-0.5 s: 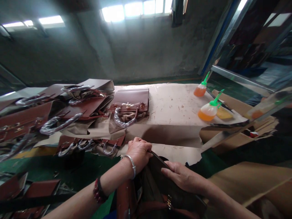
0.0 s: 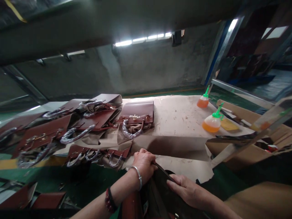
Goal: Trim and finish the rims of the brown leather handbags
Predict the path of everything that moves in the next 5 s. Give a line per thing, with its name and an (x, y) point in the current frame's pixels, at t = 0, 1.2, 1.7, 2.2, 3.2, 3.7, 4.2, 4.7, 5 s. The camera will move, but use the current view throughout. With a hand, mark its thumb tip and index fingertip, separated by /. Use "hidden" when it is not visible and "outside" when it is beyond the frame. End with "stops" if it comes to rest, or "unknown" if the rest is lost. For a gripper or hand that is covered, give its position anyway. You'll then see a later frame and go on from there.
brown leather handbag with olive lining: (155, 198) outside outside outside outside outside outside outside outside
left hand: (156, 169)/(155, 167) (83, 211)/(76, 212) (62, 213)/(55, 218) (81, 195)/(73, 201) (89, 182)/(84, 188) (91, 177)/(86, 183) (94, 179)/(90, 183) (95, 178)/(91, 182) (94, 184)/(88, 186)

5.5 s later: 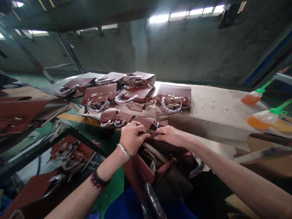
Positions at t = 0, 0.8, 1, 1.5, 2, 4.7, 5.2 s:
brown leather handbag with olive lining: (157, 170) (156, 169) (156, 167) (155, 166) (155, 167) hidden (200, 167)

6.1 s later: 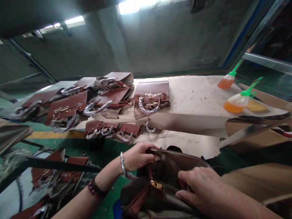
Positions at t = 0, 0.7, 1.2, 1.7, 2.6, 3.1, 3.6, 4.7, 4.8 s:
brown leather handbag with olive lining: (164, 189) (166, 195) (159, 189) (161, 184) (161, 182) (164, 174) (160, 168) (163, 182) (163, 183)
left hand: (162, 160)/(164, 156) (157, 157)/(152, 155) (153, 155)/(149, 155) (149, 156)/(149, 154) (152, 154)/(151, 154) (152, 149)/(155, 151) (152, 152)/(153, 154) (152, 154)/(155, 154) (152, 158)/(156, 155)
right hand: (181, 192)/(187, 194) (178, 172)/(178, 174) (165, 171)/(169, 170) (165, 154)/(167, 157) (165, 150)/(172, 154) (167, 158)/(172, 160) (165, 158)/(167, 166) (167, 152)/(173, 154) (167, 152)/(173, 154)

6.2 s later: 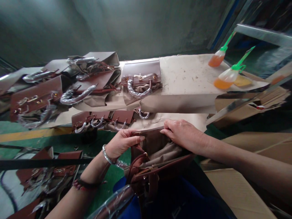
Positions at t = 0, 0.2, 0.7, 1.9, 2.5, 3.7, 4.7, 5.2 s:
brown leather handbag with olive lining: (158, 158) (159, 158) (159, 158) (161, 158) (163, 156) (152, 177) (151, 171) (151, 172)
left hand: (146, 139)/(146, 137) (146, 139)/(146, 138) (147, 140)/(148, 137) (164, 132)/(155, 135) (165, 130)/(160, 134) (143, 142)/(145, 141) (143, 139)/(145, 141) (145, 139)/(147, 142)
right hand: (164, 130)/(169, 133) (163, 130)/(168, 133) (163, 130)/(168, 132) (166, 127)/(167, 129) (170, 128)/(170, 124) (157, 131)/(163, 130) (156, 127)/(161, 127) (156, 126)/(161, 126)

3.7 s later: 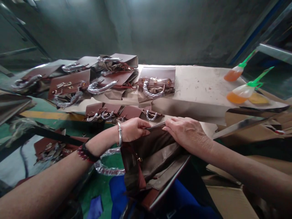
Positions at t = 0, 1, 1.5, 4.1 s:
brown leather handbag with olive lining: (154, 165) (155, 161) (154, 161) (179, 161)
right hand: (165, 128)/(170, 129) (165, 124)/(169, 126) (164, 124)/(169, 125) (227, 156)/(218, 164)

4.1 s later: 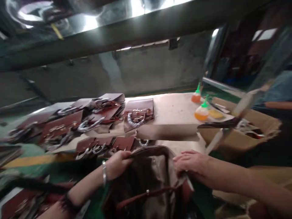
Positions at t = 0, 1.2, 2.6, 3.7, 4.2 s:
brown leather handbag with olive lining: (148, 186) (144, 188) (140, 195) (140, 185) (151, 194)
right hand: (183, 171)/(178, 181) (149, 148)/(150, 149) (146, 153)/(148, 152) (154, 180)/(165, 192) (148, 155)/(147, 150)

